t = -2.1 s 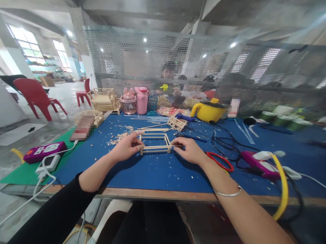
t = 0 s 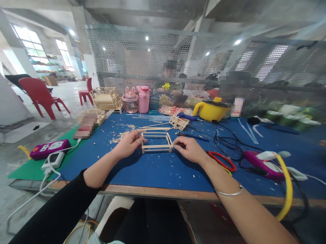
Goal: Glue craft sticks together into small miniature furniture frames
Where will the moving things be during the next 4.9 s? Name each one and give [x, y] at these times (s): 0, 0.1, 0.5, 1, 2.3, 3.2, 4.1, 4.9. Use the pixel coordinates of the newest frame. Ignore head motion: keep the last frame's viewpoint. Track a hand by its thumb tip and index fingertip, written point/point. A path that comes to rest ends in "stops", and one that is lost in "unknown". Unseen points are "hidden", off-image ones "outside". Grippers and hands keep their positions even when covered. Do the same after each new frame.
left hand: [144, 139]/[146, 132] [141, 136]/[143, 129] [145, 148]/[148, 133] [145, 147]/[149, 134] [145, 147]/[150, 134] [145, 147]/[150, 135] [138, 131]/[139, 124] [133, 135]/[138, 124]

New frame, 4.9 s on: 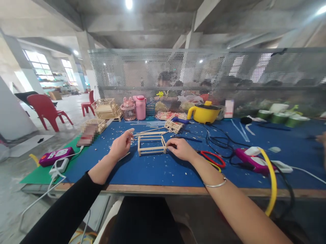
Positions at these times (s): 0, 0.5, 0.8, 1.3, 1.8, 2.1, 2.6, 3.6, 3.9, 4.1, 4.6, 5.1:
single wooden craft stick: [152, 148] [152, 148] [152, 147] [151, 149] [151, 149] [151, 149] [151, 149] [161, 139] [159, 141] [158, 140] [157, 134] [155, 132]
blue-handled cutting pliers: [189, 139] [189, 139] [189, 139] [189, 139] [189, 139] [189, 139] [189, 139] [189, 139] [189, 139] [189, 139] [189, 139] [179, 139]
left hand: [130, 140]/[133, 130] [137, 140]/[137, 129] [140, 142]/[141, 131] [135, 139]/[135, 132] [141, 148]/[139, 138] [140, 147]/[138, 139] [139, 147]/[137, 139] [161, 142]/[161, 145] [158, 145]/[159, 149] [153, 142]/[154, 146] [149, 138]/[150, 142] [149, 137]/[150, 139]
right hand: [169, 147]/[166, 149] [169, 147]/[165, 149] [168, 147]/[165, 149] [168, 147]/[165, 149] [168, 147]/[166, 149] [168, 148]/[166, 150] [168, 149]/[165, 151] [166, 141]/[164, 142] [163, 144]/[160, 145] [173, 139]/[172, 130] [201, 158]/[199, 150] [182, 146]/[185, 147]

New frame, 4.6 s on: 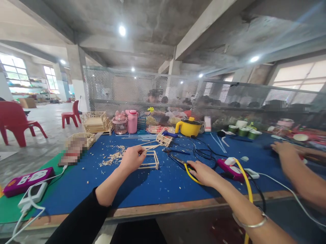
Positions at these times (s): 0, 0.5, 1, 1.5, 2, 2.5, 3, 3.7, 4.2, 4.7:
single wooden craft stick: [151, 148] [150, 146] [149, 144] [163, 157] [168, 165] [154, 143] [155, 145] [154, 149] [152, 147] [147, 152]
blue-handled cutting pliers: [177, 152] [171, 152] [172, 138] [160, 137] [163, 146] [159, 158] [160, 159] [163, 161] [173, 152] [176, 155]
left hand: [143, 152]/[145, 156] [144, 151]/[145, 154] [143, 150]/[145, 152] [156, 162]/[157, 165] [163, 168]/[164, 173] [152, 148]/[153, 152] [153, 149]/[153, 155] [154, 151]/[153, 160] [151, 148]/[152, 160] [143, 154]/[146, 138]
right hand: [191, 170]/[188, 162] [174, 159]/[176, 160] [178, 136]/[180, 140] [175, 143]/[178, 151] [164, 153]/[163, 150] [172, 172]/[162, 155] [172, 173]/[162, 155] [171, 173]/[163, 165] [177, 161]/[177, 155] [152, 153]/[150, 151]

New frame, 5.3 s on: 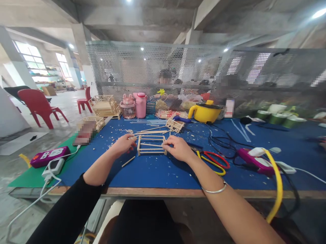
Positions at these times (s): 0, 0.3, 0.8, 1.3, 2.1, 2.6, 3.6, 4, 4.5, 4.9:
single wooden craft stick: [151, 144] [151, 148] [152, 148] [151, 148] [152, 151] [154, 159] stops
bunch of wooden craft sticks: [151, 131] [151, 131] [151, 131] [151, 131] [151, 131] [151, 131] [145, 127] [157, 105] [177, 117] [177, 119]
left hand: [138, 137]/[137, 137] [144, 146]/[142, 141] [143, 147]/[140, 139] [142, 146]/[139, 138] [144, 146]/[139, 138] [143, 142]/[141, 141] [133, 130]/[133, 129] [131, 129]/[132, 128] [162, 127]/[165, 134] [169, 138]/[167, 145]
right hand: [164, 146]/[163, 148] [163, 147]/[162, 150] [167, 149]/[163, 148] [165, 148]/[161, 148] [175, 147]/[165, 143] [171, 137]/[170, 140] [157, 132]/[154, 133] [161, 112]/[158, 113] [172, 117]/[169, 119] [165, 125]/[165, 127]

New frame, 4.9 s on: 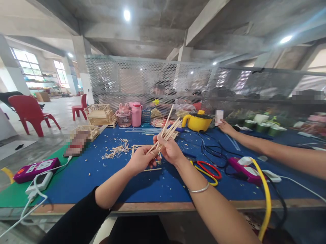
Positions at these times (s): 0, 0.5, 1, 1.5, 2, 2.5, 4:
bunch of wooden craft sticks: [165, 136] [163, 142] [163, 137] [154, 141] [149, 143] [135, 139] [153, 154]
left hand: [161, 149]/[160, 155] [145, 143]/[147, 149] [132, 151]/[132, 144] [132, 140]/[133, 138] [137, 137]/[137, 132] [128, 127]/[131, 127] [159, 160]/[164, 161]
right hand: [158, 136]/[158, 137] [151, 141]/[153, 144] [164, 145]/[167, 148] [158, 149]/[157, 151] [151, 150]/[151, 154] [158, 151]/[156, 152] [145, 147]/[143, 147]

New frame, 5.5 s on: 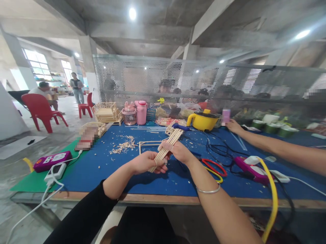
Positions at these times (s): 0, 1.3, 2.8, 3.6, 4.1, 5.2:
bunch of wooden craft sticks: [166, 148] [168, 138] [162, 143] [155, 144] [160, 140] [160, 143]
left hand: [167, 161]/[167, 163] [148, 135]/[148, 141] [157, 151]/[153, 157] [135, 133]/[132, 137] [143, 147]/[139, 141] [153, 137]/[151, 141]
right hand: [162, 143]/[160, 150] [174, 130]/[169, 133] [183, 128]/[183, 123] [169, 146]/[166, 147] [167, 146]/[167, 147] [171, 144]/[169, 145]

